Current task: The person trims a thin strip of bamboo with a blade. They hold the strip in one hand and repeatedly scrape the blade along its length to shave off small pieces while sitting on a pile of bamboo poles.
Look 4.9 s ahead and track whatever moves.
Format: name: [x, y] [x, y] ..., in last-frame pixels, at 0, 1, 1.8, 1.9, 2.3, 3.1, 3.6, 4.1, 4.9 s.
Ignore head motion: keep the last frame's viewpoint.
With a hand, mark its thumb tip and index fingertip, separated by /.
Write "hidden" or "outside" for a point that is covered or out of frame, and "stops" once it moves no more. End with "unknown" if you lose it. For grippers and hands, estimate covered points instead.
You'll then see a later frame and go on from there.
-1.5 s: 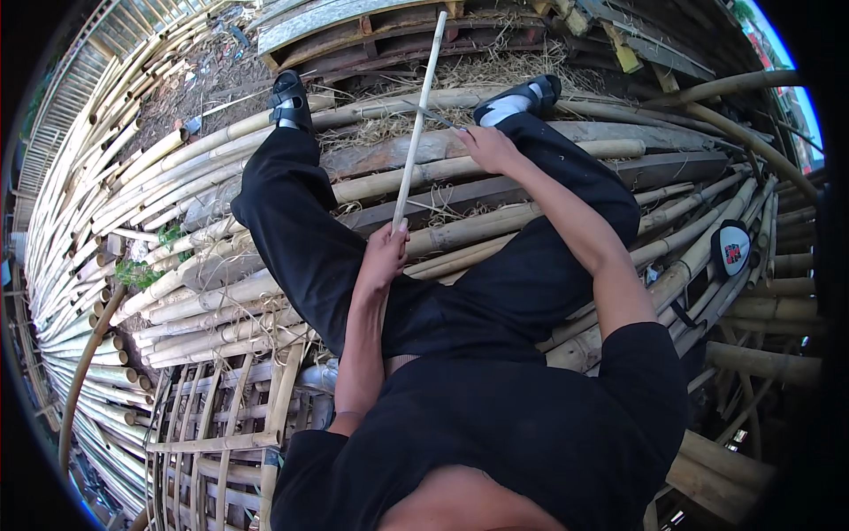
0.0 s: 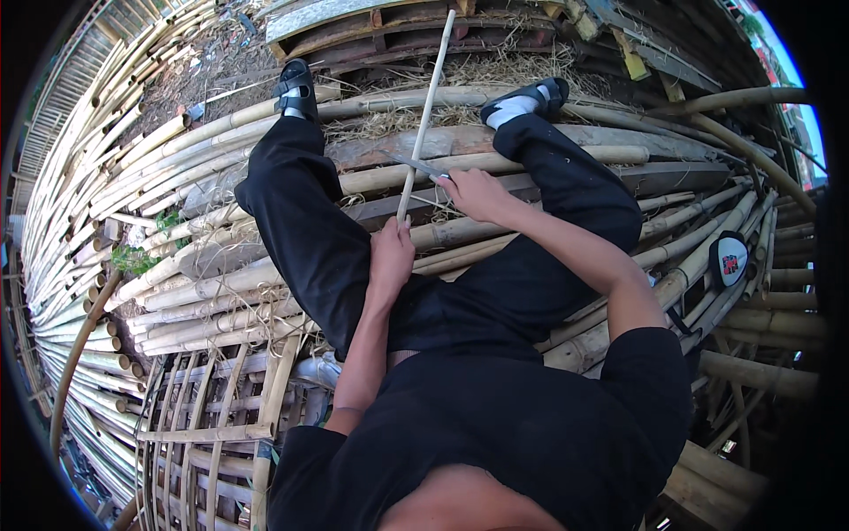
knife with black handle: [436, 173] [428, 195] [434, 184] [434, 175] [481, 120] [454, 156] [446, 177] [467, 142] [454, 162]
right hand: [441, 187]/[457, 192] [440, 201]/[457, 199] [437, 185]/[458, 178] [441, 176]/[461, 170] [496, 135]/[505, 140] [458, 169]/[470, 173] [460, 175]/[472, 179] [473, 157]/[484, 166] [467, 163]/[480, 173]

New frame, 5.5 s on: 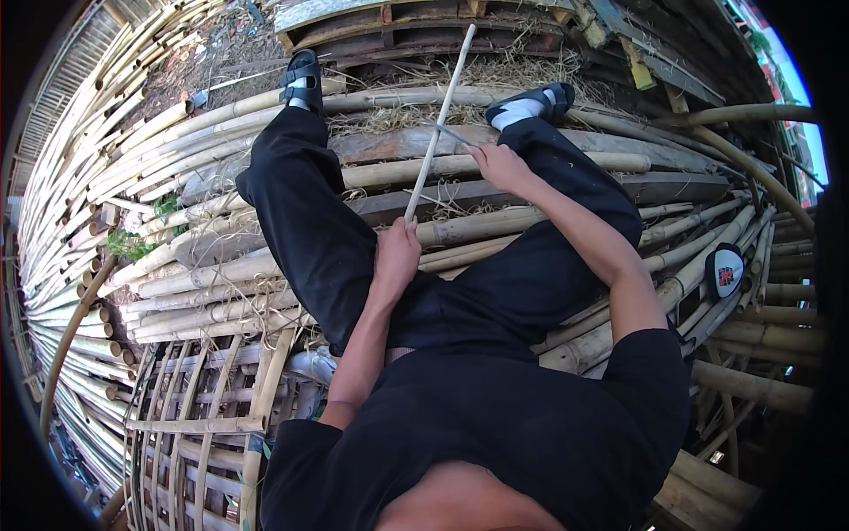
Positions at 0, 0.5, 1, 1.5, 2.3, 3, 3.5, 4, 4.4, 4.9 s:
knife with black handle: [466, 142] [443, 185] [471, 132] [441, 179] [459, 135] [466, 127] [456, 125] [441, 179] [433, 162] [486, 136]
right hand: [467, 154]/[481, 167] [454, 180]/[470, 183] [470, 139]/[482, 151] [454, 175]/[469, 184] [462, 148]/[473, 158] [469, 135]/[483, 147] [465, 134]/[478, 150] [448, 181]/[463, 190] [440, 161]/[457, 163] [489, 137]/[497, 152]

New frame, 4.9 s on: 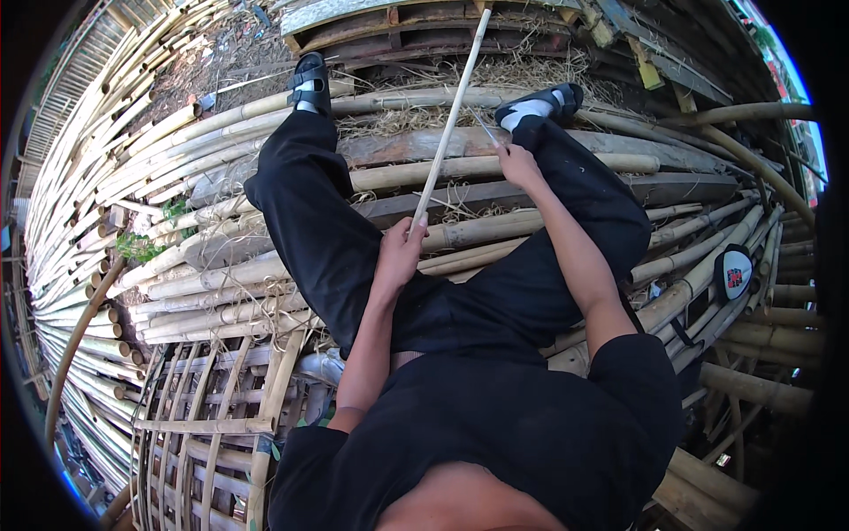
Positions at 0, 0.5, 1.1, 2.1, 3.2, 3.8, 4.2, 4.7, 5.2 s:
thin bamboo strip: [426, 196] [426, 197] [412, 188] [413, 184] [416, 195] [417, 191] [418, 194] [410, 192] [397, 187]
knife with black handle: [494, 139] [494, 126] [451, 157] [415, 200] [454, 152] [446, 163] [442, 165] [439, 159] [427, 146]
left hand: [423, 221]/[423, 237] [422, 219]/[420, 227] [416, 206]/[411, 212] [416, 209]/[414, 208] [419, 210]/[414, 210] [420, 212]/[417, 211] [420, 213]/[417, 213] [414, 211]/[409, 206] [402, 215]/[399, 210]
right hand: [497, 141]/[505, 156] [492, 137]/[495, 156] [456, 165]/[465, 170] [427, 209]/[438, 211] [460, 164]/[468, 169] [463, 157]/[474, 164] [458, 158]/[469, 162] [447, 161]/[462, 158] [446, 133]/[462, 129]

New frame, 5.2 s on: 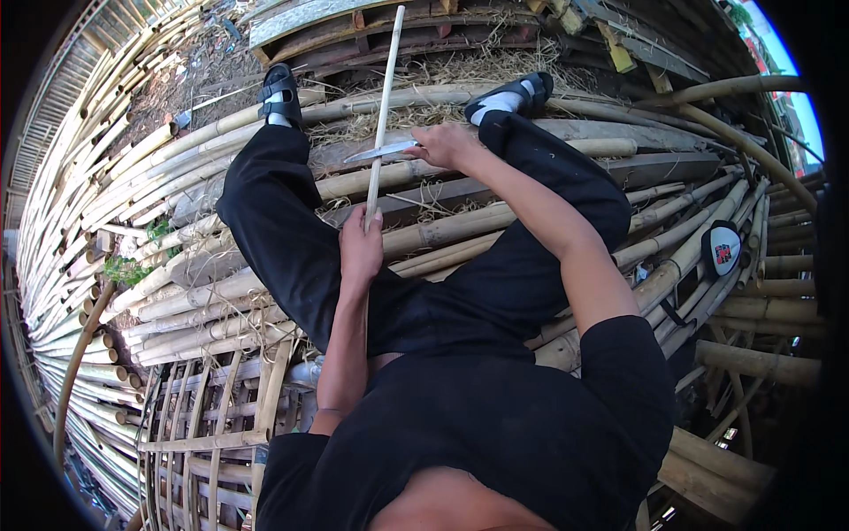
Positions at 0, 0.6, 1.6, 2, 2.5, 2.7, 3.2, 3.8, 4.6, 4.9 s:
thin bamboo strip: [373, 190] [405, 196] [415, 177] [396, 153] [398, 160] [396, 164] [397, 166] [389, 165] [383, 168] [392, 170]
knife with black handle: [401, 146] [465, 104] [430, 98] [428, 61] [413, 136] [439, 89] [426, 115] [421, 97] [430, 103] [429, 125]
left hand: [379, 217]/[376, 212] [396, 246]/[401, 252] [428, 162]/[425, 170] [407, 131]/[408, 143] [408, 141]/[414, 153] [411, 143]/[418, 154] [412, 138]/[421, 148] [400, 133]/[405, 141] [402, 144]/[403, 153] [419, 152]/[405, 160]
right hand: [419, 131]/[436, 127] [458, 108]/[454, 133] [418, 118]/[423, 140] [433, 74]/[461, 87] [432, 137]/[445, 141] [447, 103]/[463, 116] [435, 121]/[453, 131] [427, 99]/[457, 108] [440, 118]/[457, 117] [454, 129]/[465, 128]

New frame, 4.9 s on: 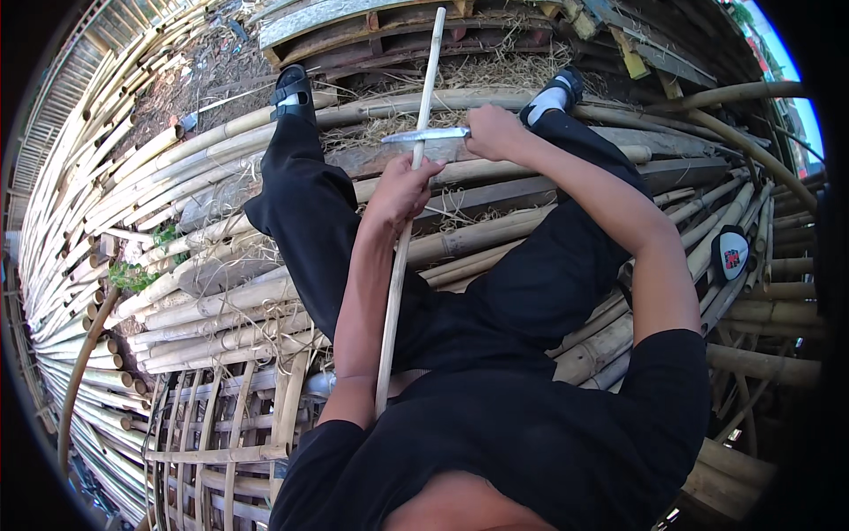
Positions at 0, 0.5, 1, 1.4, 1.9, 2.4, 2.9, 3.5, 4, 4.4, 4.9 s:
knife with black handle: [446, 133] [474, 90] [436, 147] [440, 143] [475, 88] [459, 113] [475, 86] [454, 104] [484, 75] [481, 74] [509, 46]
left hand: [441, 161]/[428, 170] [452, 175]/[429, 175] [443, 176]/[423, 174] [446, 181]/[424, 178] [452, 187]/[430, 183] [446, 183]/[425, 183] [453, 189]/[430, 185] [449, 188]/[428, 183] [448, 193]/[428, 185] [451, 193]/[429, 187] [434, 180]/[417, 179]
right hand: [472, 137]/[482, 135] [479, 118]/[493, 120] [464, 152]/[473, 151] [463, 147]/[473, 144] [481, 113]/[492, 116] [481, 120]/[492, 122] [484, 111]/[495, 113] [474, 111]/[484, 112] [491, 93]/[503, 96] [491, 94]/[501, 96] [516, 65]/[527, 76]

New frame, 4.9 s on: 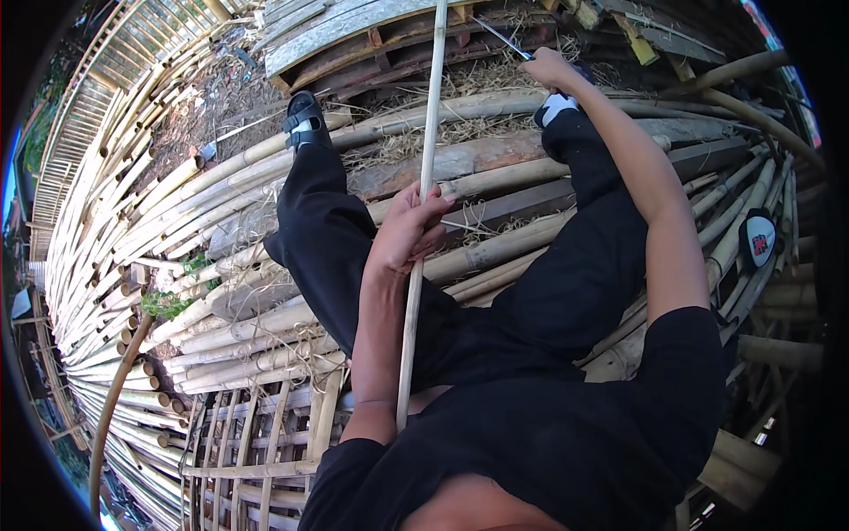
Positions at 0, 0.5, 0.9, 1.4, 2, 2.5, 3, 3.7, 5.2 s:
thin bamboo strip: [426, 187] [430, 174] [436, 169] [448, 175] [432, 178] [433, 175] [431, 175] [436, 176] [438, 186]
knife with black handle: [516, 48] [464, 69] [447, 72] [478, 41] [465, 94] [451, 114] [453, 134] [473, 75] [466, 75]
left hand: [451, 200]/[434, 199] [430, 164]/[445, 176] [428, 158]/[453, 174] [453, 170]/[463, 188] [444, 163]/[447, 179] [450, 171]/[451, 181] [442, 168]/[447, 180] [447, 177]/[451, 190] [452, 193]/[454, 204]
right hand: [526, 67]/[538, 77] [448, 80]/[456, 107] [434, 91]/[446, 109] [460, 55]/[467, 74] [473, 106]/[489, 107] [474, 124]/[489, 130] [465, 142]/[483, 143] [476, 87]/[496, 100] [483, 68]/[502, 82]

